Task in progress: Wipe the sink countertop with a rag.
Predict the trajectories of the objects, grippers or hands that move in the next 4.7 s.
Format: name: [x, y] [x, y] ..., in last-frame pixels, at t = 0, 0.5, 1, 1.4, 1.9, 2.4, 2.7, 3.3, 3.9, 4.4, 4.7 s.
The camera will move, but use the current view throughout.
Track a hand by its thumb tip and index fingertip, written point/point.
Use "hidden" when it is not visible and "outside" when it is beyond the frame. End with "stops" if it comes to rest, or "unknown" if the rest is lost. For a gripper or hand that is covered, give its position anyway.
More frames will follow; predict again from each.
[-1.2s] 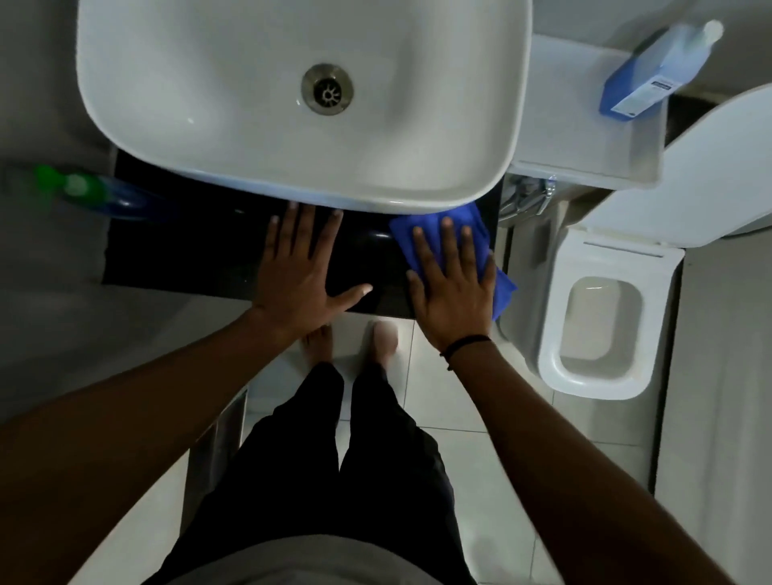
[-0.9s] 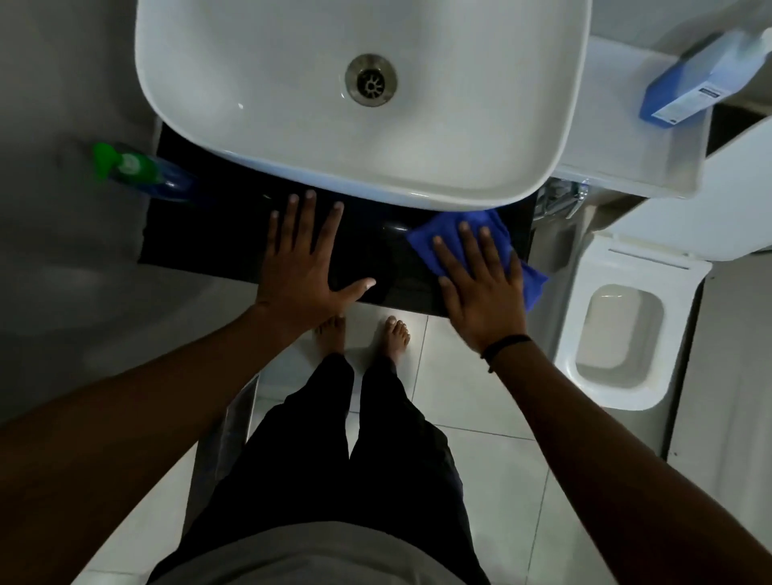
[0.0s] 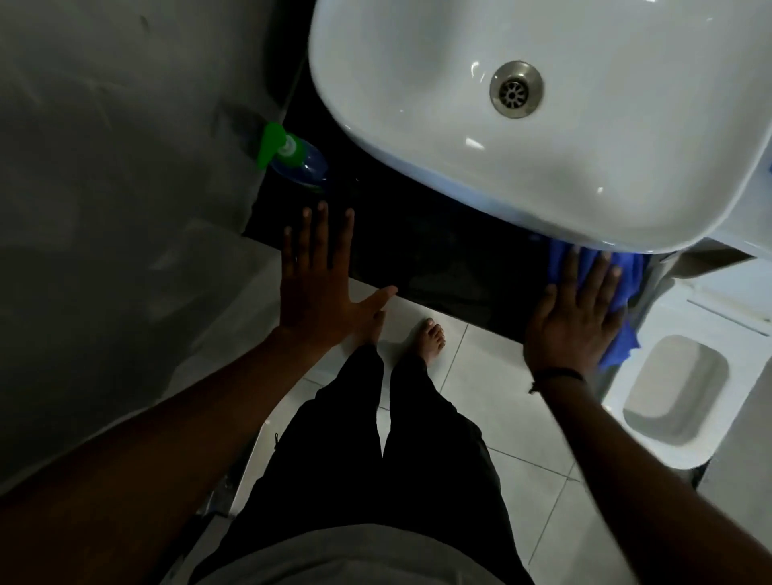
blue cleaning rag: [596, 289] [449, 249] [597, 294] [452, 262] [539, 276] [492, 269] [436, 253] [421, 255] [558, 300] [601, 304] [600, 297]
left hand: [391, 286]/[341, 213] [367, 271]/[328, 217] [368, 270]/[330, 218] [343, 264]/[305, 217] [349, 273]/[314, 221] [351, 271]/[322, 221] [354, 269]/[329, 221] [365, 272]/[348, 224] [403, 282]/[387, 231] stops
right hand: [559, 290]/[589, 255] [397, 241]/[430, 204] [561, 316]/[580, 277] [399, 263]/[432, 229] [506, 300]/[514, 258] [439, 263]/[477, 238] [403, 287]/[406, 243] [375, 274]/[392, 232] [503, 293]/[544, 270] [563, 302]/[603, 276] [556, 321]/[573, 282]

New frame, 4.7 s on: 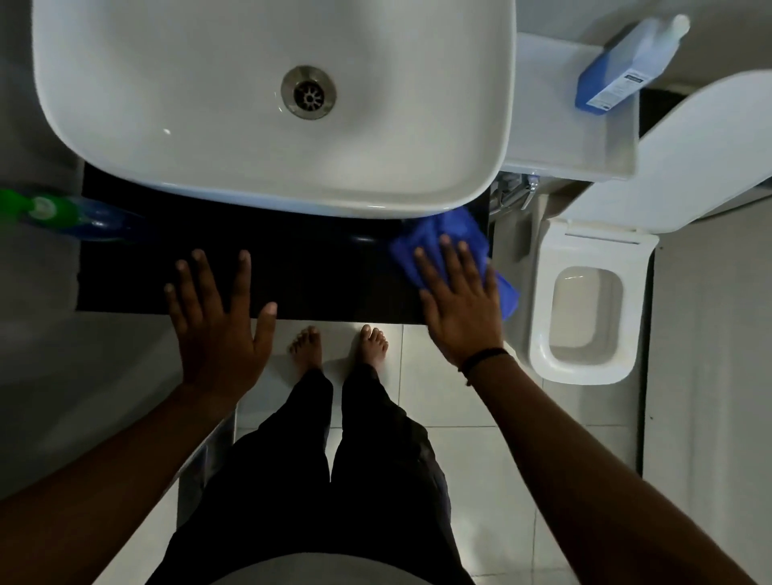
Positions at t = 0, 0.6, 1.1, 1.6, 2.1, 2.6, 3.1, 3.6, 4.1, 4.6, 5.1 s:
blue cleaning rag: [454, 258] [343, 272] [458, 256] [313, 260] [361, 275] [466, 269] [468, 275] [457, 283] [472, 250] [471, 244] [573, 186]
left hand: [269, 304]/[237, 257] [263, 303]/[233, 257] [266, 305]/[233, 257] [255, 300]/[224, 258] [234, 304]/[184, 264] [344, 306]/[315, 251] [360, 304]/[347, 250] [369, 311]/[361, 260] [355, 308]/[342, 257] [389, 305]/[372, 251] [527, 210]/[524, 152]
right hand: [426, 292]/[427, 251] [320, 310]/[308, 269] [423, 275]/[437, 237] [281, 300]/[272, 257] [312, 286]/[337, 247] [436, 277]/[459, 246] [427, 273]/[457, 245] [422, 304]/[442, 268] [438, 252]/[468, 222] [446, 255]/[463, 222] [567, 186]/[584, 161]

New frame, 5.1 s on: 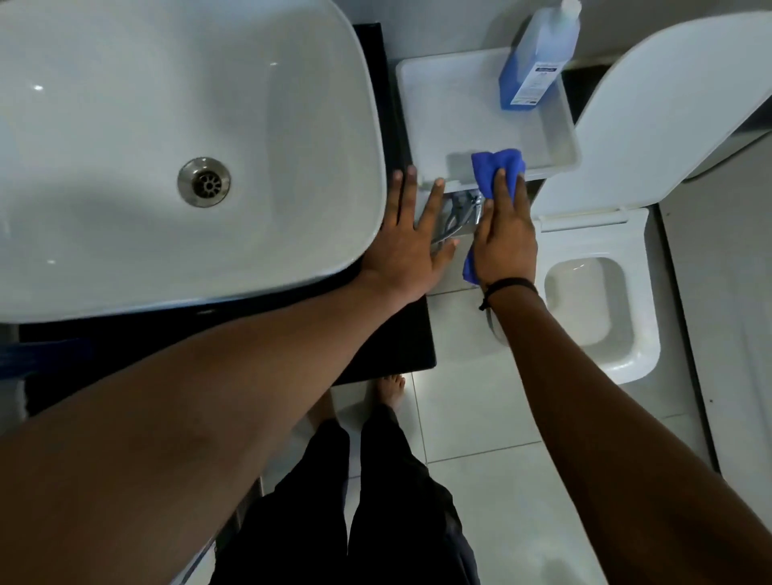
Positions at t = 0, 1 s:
blue cleaning rag: [496, 199] [453, 121]
left hand: [454, 235]/[434, 179] [460, 206]/[424, 150]
right hand: [488, 201]/[501, 171] [421, 128]/[435, 97]

